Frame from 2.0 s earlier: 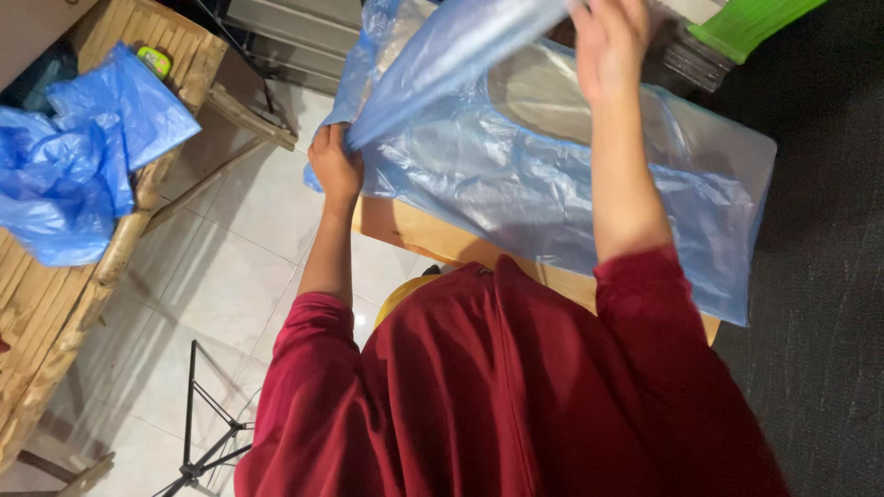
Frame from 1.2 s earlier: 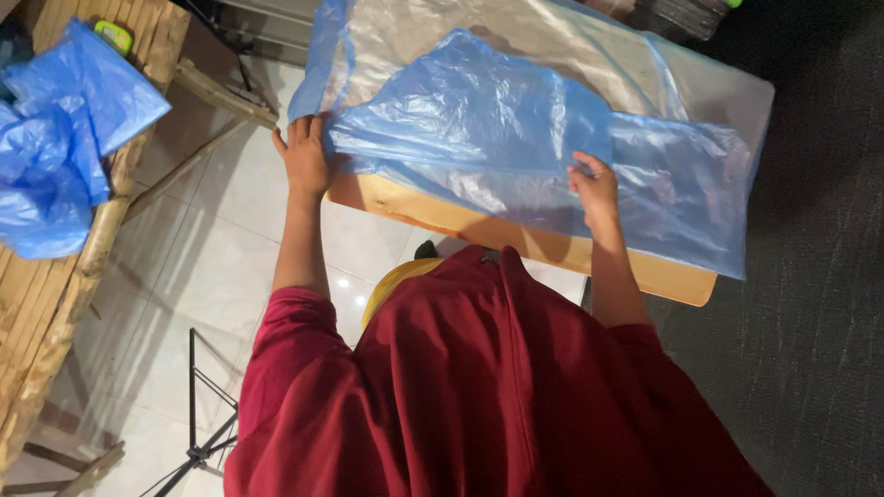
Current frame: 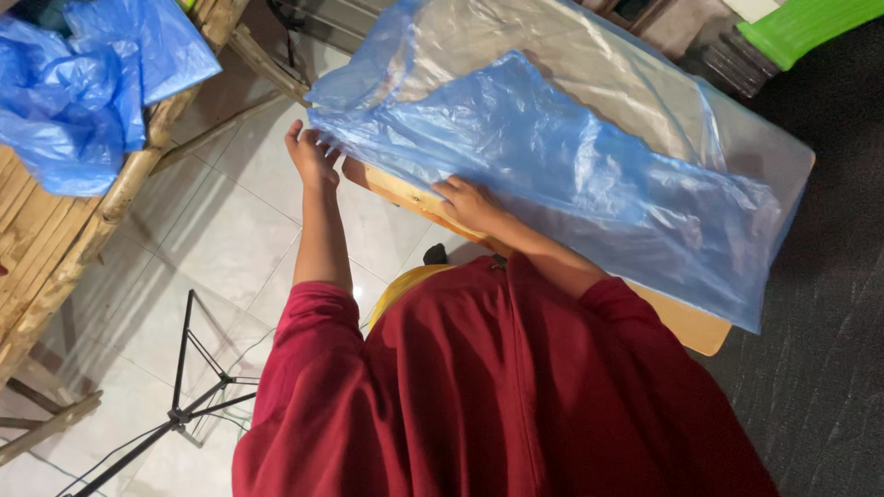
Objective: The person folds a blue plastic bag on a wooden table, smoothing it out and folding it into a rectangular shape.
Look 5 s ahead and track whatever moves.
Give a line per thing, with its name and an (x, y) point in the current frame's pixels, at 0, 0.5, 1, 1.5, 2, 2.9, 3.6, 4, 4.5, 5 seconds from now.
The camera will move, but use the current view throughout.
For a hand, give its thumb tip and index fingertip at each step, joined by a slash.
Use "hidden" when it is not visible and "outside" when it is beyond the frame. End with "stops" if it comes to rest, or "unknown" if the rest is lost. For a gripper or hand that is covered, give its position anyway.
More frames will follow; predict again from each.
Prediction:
large translucent blue plastic bag: (559, 155) (565, 161) (551, 152) (560, 153) (573, 168) (573, 149) (544, 115) (531, 104) (550, 101) (548, 96)
left hand: (312, 131)/(298, 120) (410, 154)/(403, 133) (415, 164)/(414, 141) (424, 170)/(424, 140) (473, 202)/(477, 190) (506, 159)/(509, 123) (575, 107)/(584, 98) (574, 99)/(582, 91) (571, 138)/(581, 110) (449, 149)/(429, 130)
right hand: (445, 204)/(434, 187) (475, 185)/(472, 164) (503, 70)/(515, 46) (528, 131)/(530, 123) (619, 227)/(643, 206) (618, 212)/(631, 195) (706, 168)/(718, 151) (711, 148)/(712, 146) (716, 148)/(730, 131) (644, 219)/(651, 208)

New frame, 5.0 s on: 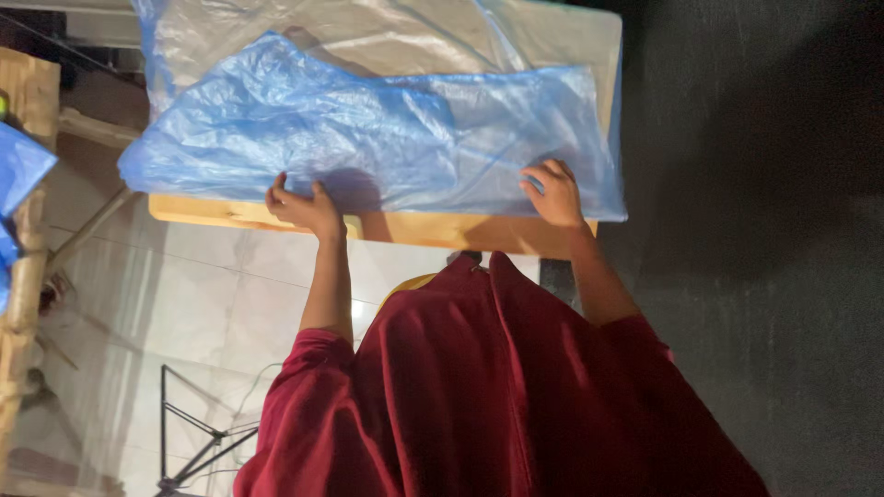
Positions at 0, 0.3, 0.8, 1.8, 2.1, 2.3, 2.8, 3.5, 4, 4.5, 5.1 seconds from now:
large translucent blue plastic bag: (380, 104) (395, 88) (395, 84) (403, 127) (390, 132) (385, 142) (376, 153) (376, 150) (369, 147) (393, 156) (407, 138)
left hand: (314, 187)/(282, 178) (309, 171)/(279, 180) (286, 151)/(285, 156) (407, 137)/(415, 112) (404, 139)/(414, 121) (417, 144)/(422, 106) (466, 158)/(459, 118) (428, 99)/(422, 54) (403, 53)/(407, 44) (404, 154)/(409, 125) (411, 210)/(424, 183)
right hand: (522, 184)/(524, 171) (549, 192)/(538, 175) (558, 176)/(544, 171) (549, 125)/(543, 111) (552, 137)/(552, 133) (553, 128)/(551, 118) (601, 54)/(633, 37) (600, 135)/(602, 129) (580, 137)/(600, 94) (577, 142)/(567, 130) (550, 208)/(553, 194)

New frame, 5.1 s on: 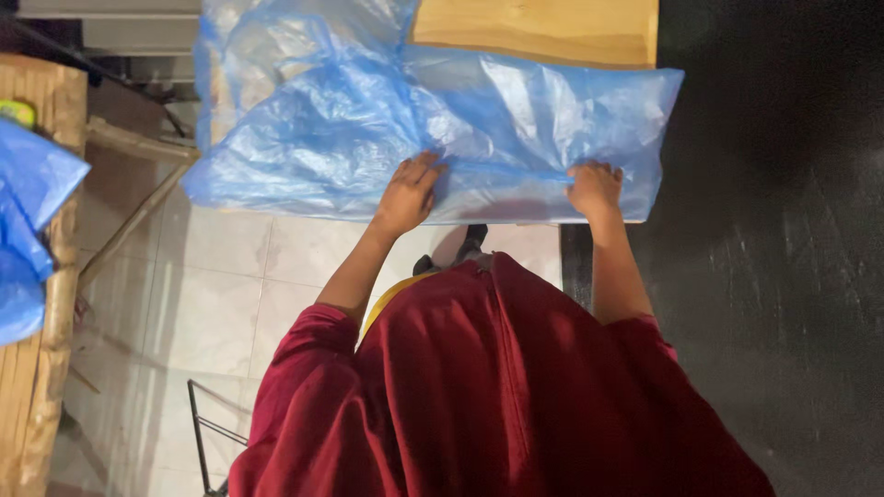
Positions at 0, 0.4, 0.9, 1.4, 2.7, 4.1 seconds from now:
large translucent blue plastic bag: (421, 121) (420, 118) (426, 129) (432, 140) stops
left hand: (428, 192)/(441, 164) (373, 161)/(353, 129) (358, 157)/(336, 132) (308, 126)/(317, 121) (187, 93)/(161, 78) (341, 194)/(357, 172)
right hand: (567, 188)/(569, 173) (481, 110)/(484, 89) (439, 20)/(449, 16) (423, 86)/(402, 56) (402, 206)/(397, 178) (643, 163)/(633, 157)

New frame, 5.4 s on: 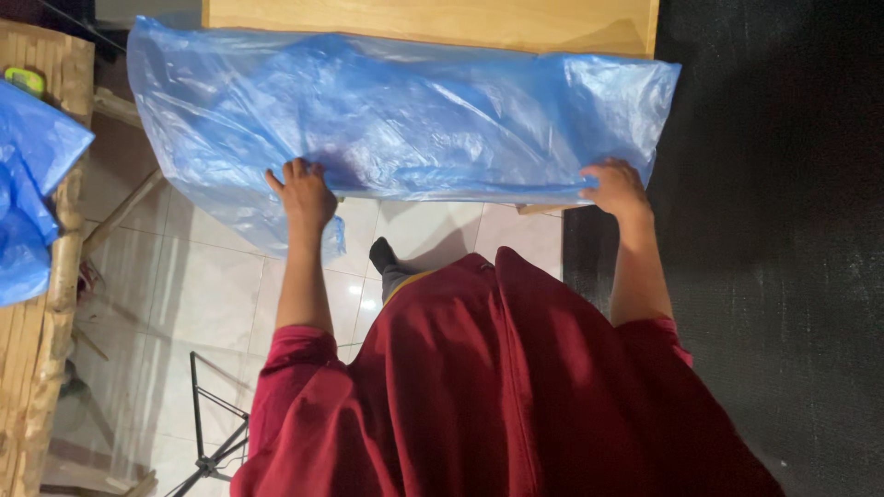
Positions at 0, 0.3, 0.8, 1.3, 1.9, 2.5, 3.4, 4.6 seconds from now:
large translucent blue plastic bag: (401, 121) (390, 115) (380, 92) (386, 77) (386, 68) (401, 64) (385, 77) (390, 72)
left hand: (318, 186)/(321, 166) (353, 182)/(321, 200) (313, 149)/(291, 152) (313, 116)/(290, 109) (292, 117)/(298, 118) (311, 126)/(307, 126) (458, 143)/(447, 107) (433, 148)/(432, 129)
right hand: (583, 193)/(583, 172) (540, 160)/(552, 127) (514, 170)/(486, 144) (535, 137)/(511, 122) (562, 130)/(553, 120) (587, 121)/(577, 106) (630, 113)/(621, 109) (611, 130)/(606, 129)

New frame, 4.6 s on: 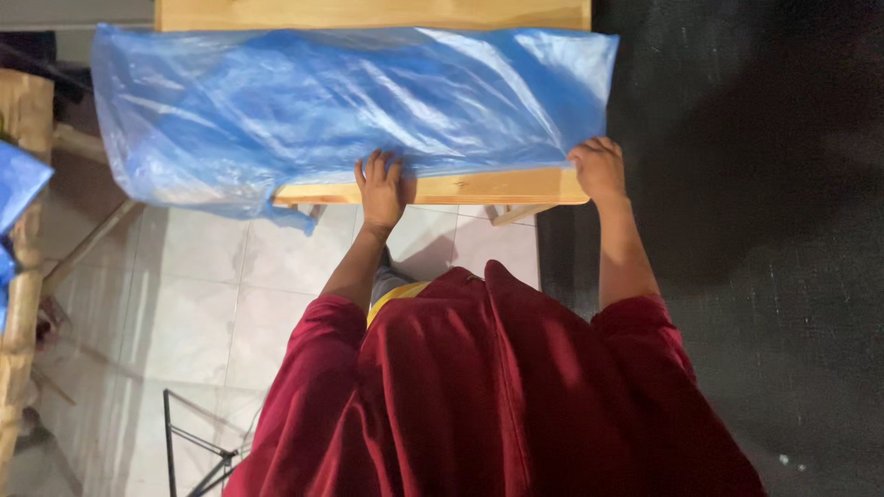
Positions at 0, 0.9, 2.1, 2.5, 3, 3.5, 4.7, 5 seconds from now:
large translucent blue plastic bag: (356, 108) (366, 117) (380, 135) (350, 140) (352, 147) (359, 149) (360, 143) (392, 154)
left hand: (401, 180)/(400, 161) (286, 173)/(273, 153) (207, 246)/(207, 248) (197, 164)/(215, 171) (175, 146)/(194, 145) (205, 169)/(182, 103) (232, 135)/(244, 160) (206, 125)/(226, 157)
right hand: (576, 159)/(571, 159) (416, 158)/(409, 138) (264, 199)/(251, 180) (217, 251)/(207, 188) (260, 182)/(246, 172) (235, 199)/(262, 132) (281, 248)/(266, 256) (427, 113)/(413, 111)

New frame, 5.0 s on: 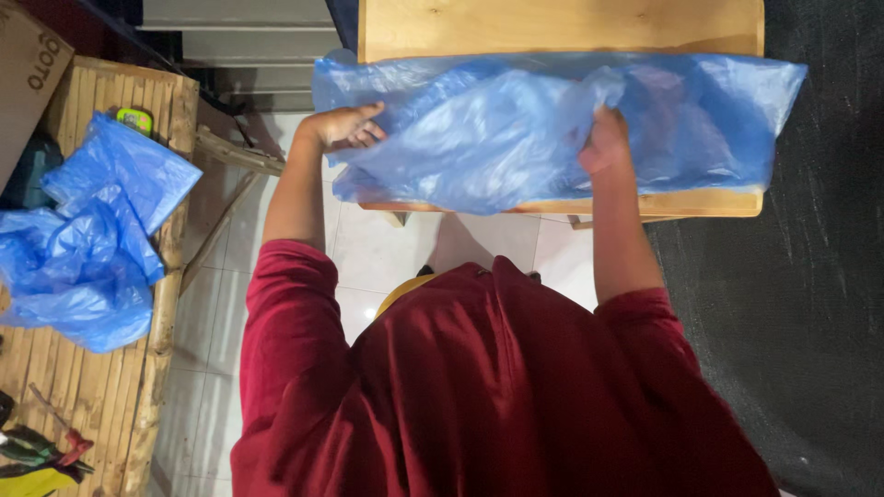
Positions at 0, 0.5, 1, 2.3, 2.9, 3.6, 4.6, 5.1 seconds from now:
large translucent blue plastic bag: (552, 131) (555, 132) (558, 136) (555, 151) (572, 154) (544, 144) (525, 152) (512, 147)
left hand: (381, 104)/(384, 137) (353, 137)/(342, 120) (335, 105)/(334, 103) (460, 145)/(440, 107) (427, 176)/(419, 150) (469, 209)/(474, 200) (442, 189)/(441, 188) (427, 158)/(423, 158)
right hand: (595, 88)/(578, 88) (625, 114)/(621, 114) (652, 118)/(668, 110) (604, 96)/(610, 75) (499, 214)/(495, 190) (583, 220)/(593, 188) (688, 186)/(678, 177) (609, 125)/(616, 101)

